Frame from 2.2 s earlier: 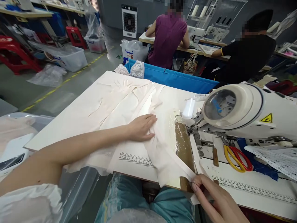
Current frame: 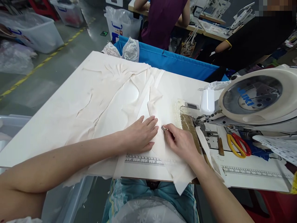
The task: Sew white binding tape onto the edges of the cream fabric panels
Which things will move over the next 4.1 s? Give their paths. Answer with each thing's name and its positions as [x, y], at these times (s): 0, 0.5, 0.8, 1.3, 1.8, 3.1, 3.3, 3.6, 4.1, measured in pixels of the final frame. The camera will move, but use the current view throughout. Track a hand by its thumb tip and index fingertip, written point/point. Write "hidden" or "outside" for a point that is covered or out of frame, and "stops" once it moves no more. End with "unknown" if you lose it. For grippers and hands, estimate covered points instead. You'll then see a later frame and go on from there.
small metal thread snips: [165, 129] [165, 129] [164, 128] [171, 137] [168, 129] [170, 129] [166, 127] [169, 131] [175, 135]
left hand: [153, 142]/[157, 128] [153, 143]/[159, 130] [153, 143]/[159, 131] [156, 138]/[157, 129] [158, 140]/[162, 132] [157, 142]/[163, 133] [157, 143]/[164, 133] [157, 143]/[164, 133] [156, 144]/[165, 135]
right hand: [167, 131]/[163, 132] [166, 131]/[163, 130] [165, 131]/[162, 130] [173, 139]/[170, 138] [170, 132]/[166, 129] [172, 132]/[169, 129] [168, 129]/[164, 126] [171, 133]/[168, 134] [178, 138]/[173, 134]

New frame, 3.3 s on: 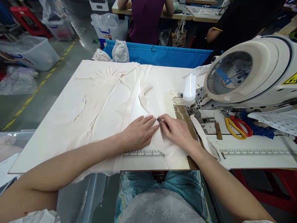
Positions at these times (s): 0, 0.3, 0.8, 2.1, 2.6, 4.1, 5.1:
cream fabric panel with binding: [156, 130] [156, 128] [158, 128] [154, 124] stops
small metal thread snips: [160, 120] [162, 123] [169, 126] [165, 126] [160, 118] [164, 123] [164, 124]
left hand: [152, 136]/[158, 126] [152, 136]/[158, 126] [152, 138]/[160, 128] [152, 129]/[156, 121] [151, 131]/[156, 122] [152, 137]/[161, 128] [152, 138]/[160, 129]
right hand: [161, 122]/[158, 120] [165, 124]/[162, 126] [171, 128]/[167, 126] [168, 128]/[166, 127] [161, 120]/[159, 119] [166, 125]/[163, 123] [167, 126]/[164, 125]

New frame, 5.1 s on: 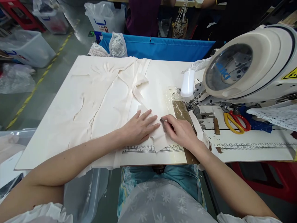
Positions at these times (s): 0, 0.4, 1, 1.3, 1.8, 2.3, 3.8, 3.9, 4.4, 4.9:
cream fabric panel with binding: [151, 121] [151, 122] [151, 122] [151, 122] [151, 122] [145, 111] [144, 112] [144, 112] [145, 112] [147, 113]
small metal thread snips: [163, 120] [165, 123] [168, 126] [169, 125] [171, 129] [161, 115] [159, 113] [158, 113] [167, 121] [161, 115]
left hand: [151, 134]/[159, 125] [150, 134]/[159, 125] [152, 134]/[160, 126] [151, 135]/[160, 126] [152, 135]/[161, 127] [152, 122]/[156, 115] [151, 124]/[155, 117] stops
right hand: [166, 123]/[162, 122] [167, 125]/[165, 126] [171, 127]/[167, 125] [171, 128]/[168, 125] [174, 132]/[170, 131] [163, 118]/[161, 118] [162, 115]/[158, 114] [161, 114]/[158, 114] [168, 121]/[167, 123] [163, 116]/[160, 115]

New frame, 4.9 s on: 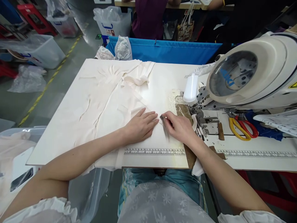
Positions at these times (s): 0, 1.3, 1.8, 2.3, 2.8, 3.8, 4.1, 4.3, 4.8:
cream fabric panel with binding: [149, 116] [151, 117] [150, 117] [151, 117] [153, 118] [157, 122] [157, 121] [157, 122] [160, 120]
small metal thread snips: [163, 118] [164, 117] [169, 123] [163, 117] [169, 117] [171, 123] [174, 125] [178, 127] [167, 113]
left hand: [154, 128]/[158, 121] [155, 129]/[159, 121] [155, 128]/[159, 121] [156, 129]/[161, 121] [156, 130]/[162, 123] [155, 133]/[164, 123] [154, 133]/[164, 123] [156, 132]/[164, 123] [161, 128]/[163, 119]
right hand: [165, 119]/[163, 118] [165, 119]/[162, 118] [173, 124]/[170, 123] [165, 118]/[163, 118] [173, 118]/[169, 118] [174, 124]/[169, 122] [178, 127]/[174, 128] [183, 128]/[180, 130] [169, 115]/[165, 114]

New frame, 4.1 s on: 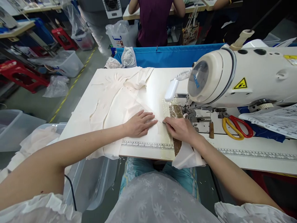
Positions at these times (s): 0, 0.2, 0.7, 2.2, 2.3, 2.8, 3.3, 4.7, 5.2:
cream fabric panel with binding: [151, 120] [151, 120] [154, 118] [158, 120] [159, 120] [160, 119] [160, 121] [163, 122] [163, 122]
small metal thread snips: [165, 123] [169, 124] [160, 113] [166, 116] [166, 117] [166, 116] [171, 119] stops
left hand: [148, 129]/[157, 122] [149, 128]/[157, 121] [153, 125]/[156, 118] [159, 127]/[162, 119] [160, 128]/[164, 120] stops
right hand: [168, 124]/[166, 126] [172, 125]/[171, 128] [162, 114]/[159, 114] [168, 116]/[164, 118] [168, 116]/[164, 118] [168, 116]/[164, 118] [174, 120]/[172, 123] [174, 118]/[169, 118] [172, 118]/[167, 118]

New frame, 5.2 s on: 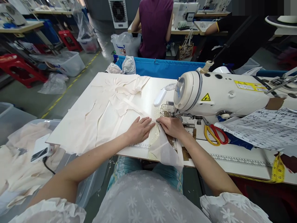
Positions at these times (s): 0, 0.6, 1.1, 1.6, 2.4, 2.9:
cream fabric panel with binding: [153, 125] [157, 125] [154, 128] [151, 131] [146, 122] [145, 123]
right hand: [161, 122]/[157, 121] [163, 124]/[160, 125] [201, 129]/[205, 126] [190, 135]/[185, 129] [154, 126]/[154, 126] [155, 129]/[155, 128]

